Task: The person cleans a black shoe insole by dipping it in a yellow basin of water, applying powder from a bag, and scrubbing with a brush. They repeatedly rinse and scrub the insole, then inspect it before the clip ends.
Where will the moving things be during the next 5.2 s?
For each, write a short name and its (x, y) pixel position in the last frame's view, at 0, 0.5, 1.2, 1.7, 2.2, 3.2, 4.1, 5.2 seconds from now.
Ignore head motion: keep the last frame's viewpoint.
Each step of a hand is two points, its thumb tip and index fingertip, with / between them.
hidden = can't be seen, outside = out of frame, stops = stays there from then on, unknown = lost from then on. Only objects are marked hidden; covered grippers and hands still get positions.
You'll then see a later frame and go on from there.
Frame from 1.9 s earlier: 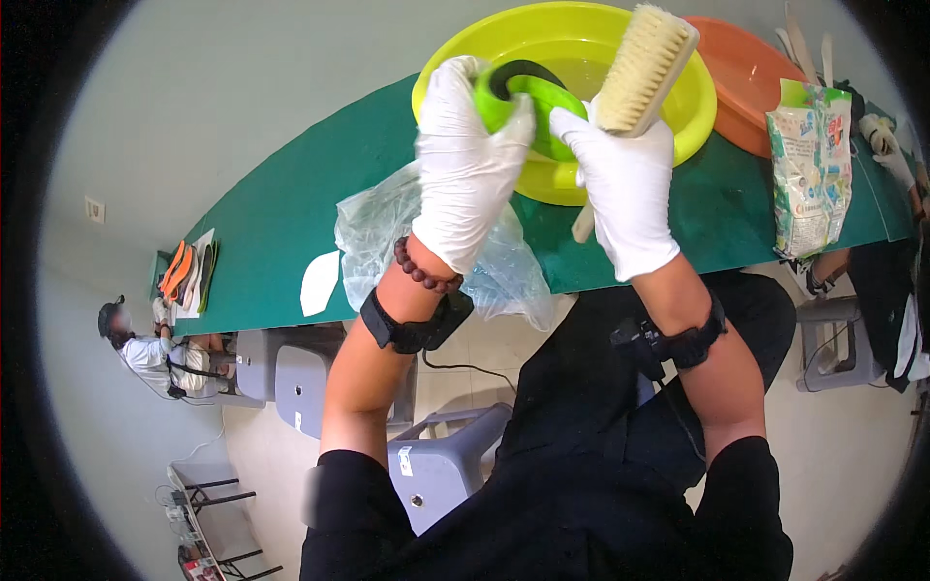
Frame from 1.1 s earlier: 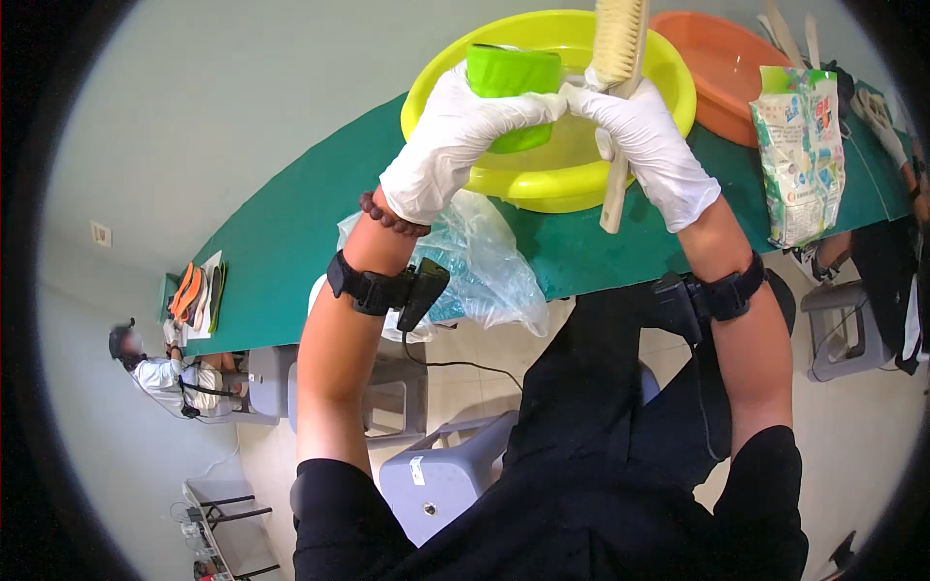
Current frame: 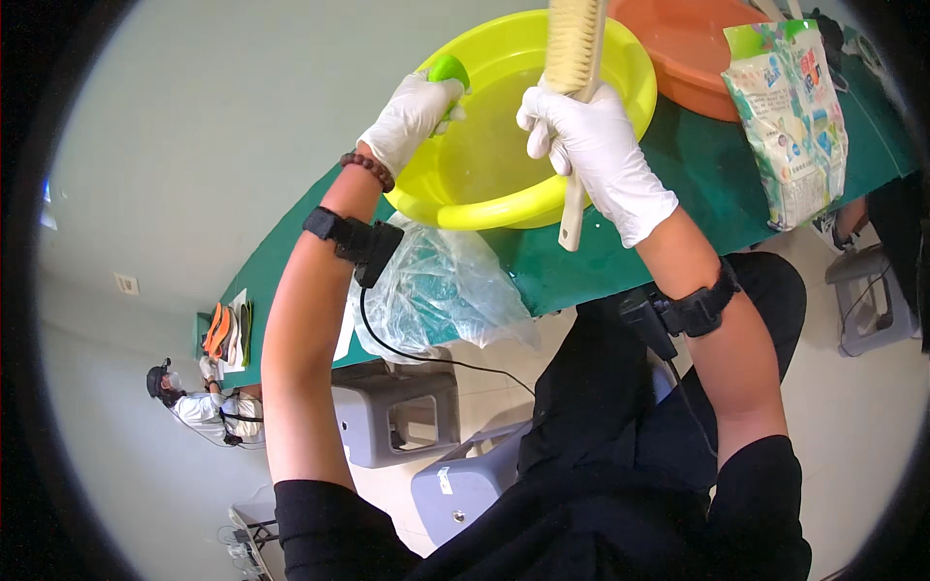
black and green insole: (449, 71) (474, 79) (480, 111) (559, 78) (522, 48) (450, 137) (367, 254) (450, 311)
white scrub brush: (575, 99) (580, 104) (563, 103) (587, 27) (560, 112) (559, 116) (571, 114) (586, 375)
left hand: (464, 85)/(468, 94) (486, 74)/(469, 86) (474, 52)/(499, 55) (573, 102)/(588, 54) (543, 57)/(547, 65) (432, 65)/(452, 66) (342, 241)/(338, 225) (463, 399)/(461, 363)
right hand: (532, 100)/(533, 113) (540, 106)/(540, 118) (498, 82)/(505, 88) (557, 45)/(532, 54) (549, 33)/(522, 53) (509, 63)/(504, 82) (515, 88)/(524, 99) (584, 409)/(585, 376)

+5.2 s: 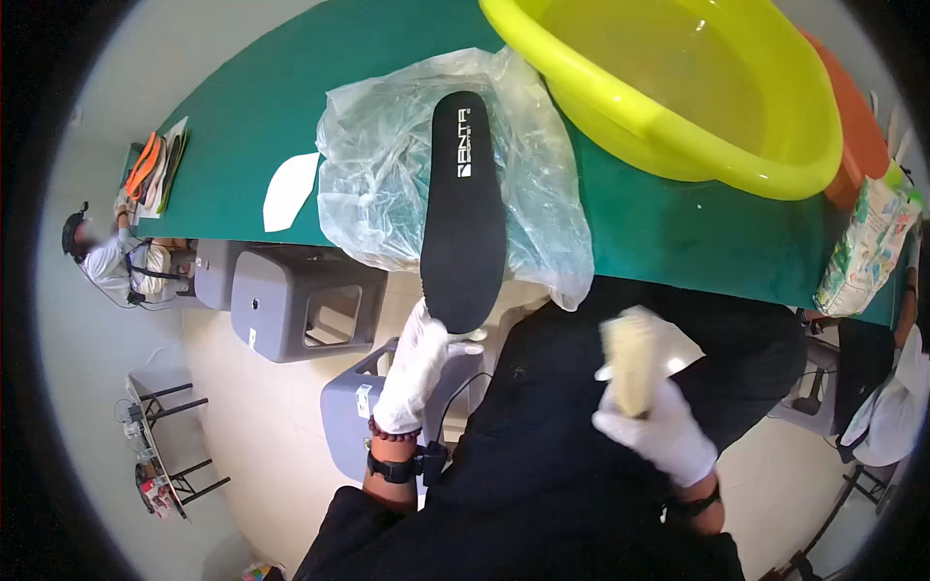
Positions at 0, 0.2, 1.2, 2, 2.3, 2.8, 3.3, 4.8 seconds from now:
black and green insole: (464, 215) (468, 219) (622, 340) (612, 331) (600, 293) (571, 274) (581, 284) (659, 365)
white scrub brush: (631, 369) (592, 371) (754, 309) (752, 377) (717, 385) (687, 380) (670, 387) (741, 459)
left hand: (452, 341)/(450, 285) (418, 292)/(459, 277) (529, 390)/(547, 415) (493, 291)/(507, 287) (550, 344)/(585, 257) (553, 240)/(620, 217) (535, 216)/(647, 232) (608, 475)/(626, 406)
right hand: (621, 409)/(624, 366) (565, 413)/(568, 373) (645, 336)/(663, 307) (736, 361)/(752, 352) (684, 379)/(704, 374) (621, 392)/(641, 370) (596, 409)/(621, 382) (638, 474)/(663, 440)

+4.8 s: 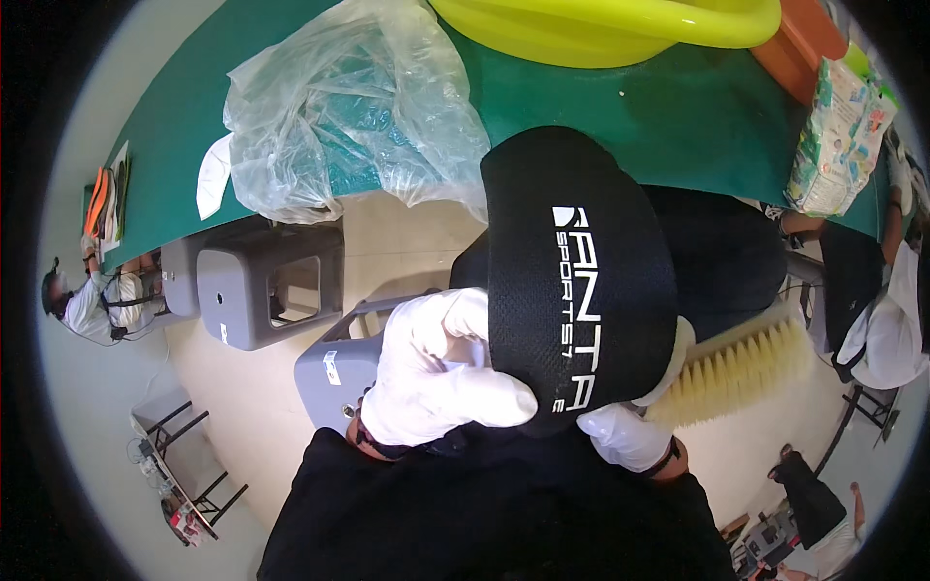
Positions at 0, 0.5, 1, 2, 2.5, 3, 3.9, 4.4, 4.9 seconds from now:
black and green insole: (578, 261) (593, 253) (557, 213) (570, 213) (581, 222) (590, 206) (596, 217) stops
white scrub brush: (715, 378) (705, 344) (685, 357) (674, 267) (685, 269) (707, 289) (691, 272) (684, 275) (677, 272)
left hand: (529, 408)/(537, 316) (501, 346)/(520, 268) (538, 314)/(547, 275) (545, 267)/(558, 267) (523, 255)/(561, 241) (573, 290)/(580, 265) (546, 269)/(579, 252) (547, 278)/(577, 268) (548, 280)/(572, 269)
right hand: (581, 405)/(608, 359) (560, 398)/(580, 321) (570, 354)/(617, 340) (573, 353)/(599, 251) (580, 324)/(609, 243) (581, 304)/(627, 277) (599, 312)/(631, 233) (595, 320)/(622, 232) (590, 324)/(598, 246)

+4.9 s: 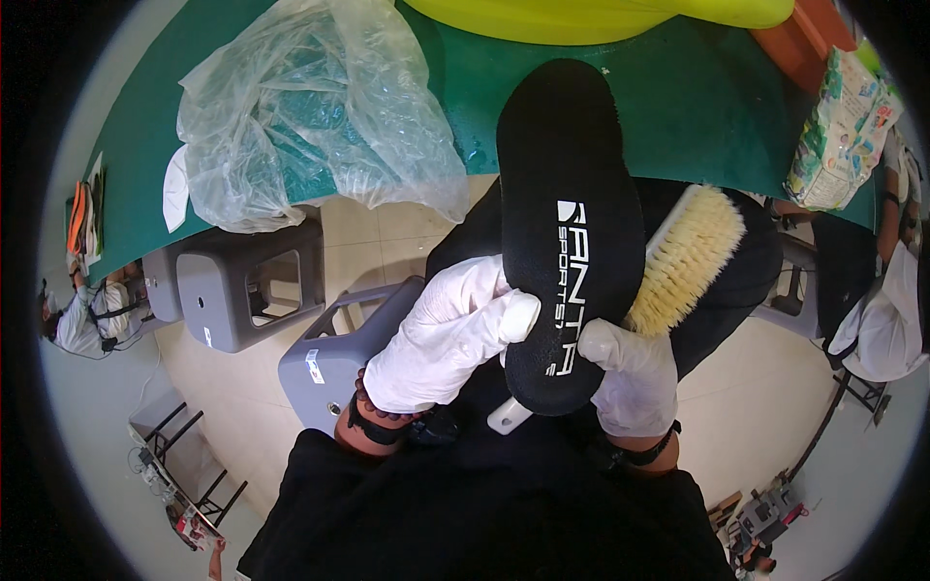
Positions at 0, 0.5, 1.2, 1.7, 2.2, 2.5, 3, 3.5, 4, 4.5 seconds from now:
black and green insole: (571, 229) (565, 210) (570, 217) (579, 229) (475, 258) (500, 271) (490, 271) (485, 253) (510, 216) (462, 198)
white scrub brush: (666, 282) (684, 297) (692, 287) (704, 288) (765, 293) (752, 285) (729, 283) (717, 276) (734, 277) (639, 297)
left hand: (515, 303)/(544, 285) (556, 327)/(563, 251) (556, 352)/(557, 249) (530, 332)/(543, 239) (385, 320)/(404, 287) (373, 285)/(386, 253) (356, 270)/(364, 232) (385, 264)/(417, 235) (374, 213)/(389, 182) (283, 154)/(396, 64)
right hand: (565, 347)/(578, 246) (551, 312)/(611, 306) (565, 322)/(617, 259) (577, 322)/(629, 274) (659, 317)/(704, 283) (654, 317)/(711, 270) (650, 321)/(707, 271) (658, 286)/(695, 264) (694, 266)/(725, 257) (592, 334)/(610, 286)

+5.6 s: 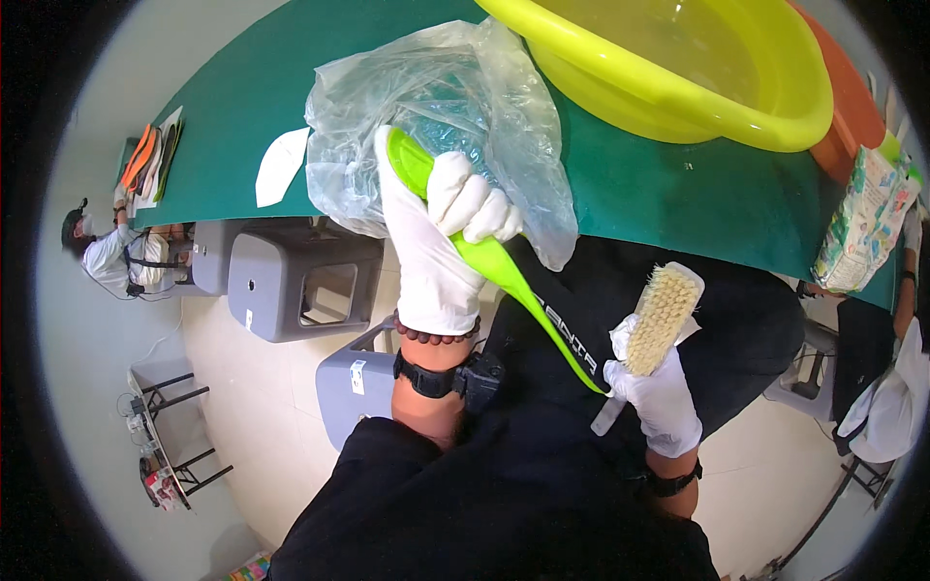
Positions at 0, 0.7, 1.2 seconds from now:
black and green insole: (501, 269) (575, 325) (914, 338)
white scrub brush: (651, 340) (743, 406) hidden
left hand: (387, 143)/(427, 208) (386, 205)/(451, 151) (322, 238)/(355, 188)
right hand: (604, 367)/(613, 331) (677, 389)/(680, 370) unknown

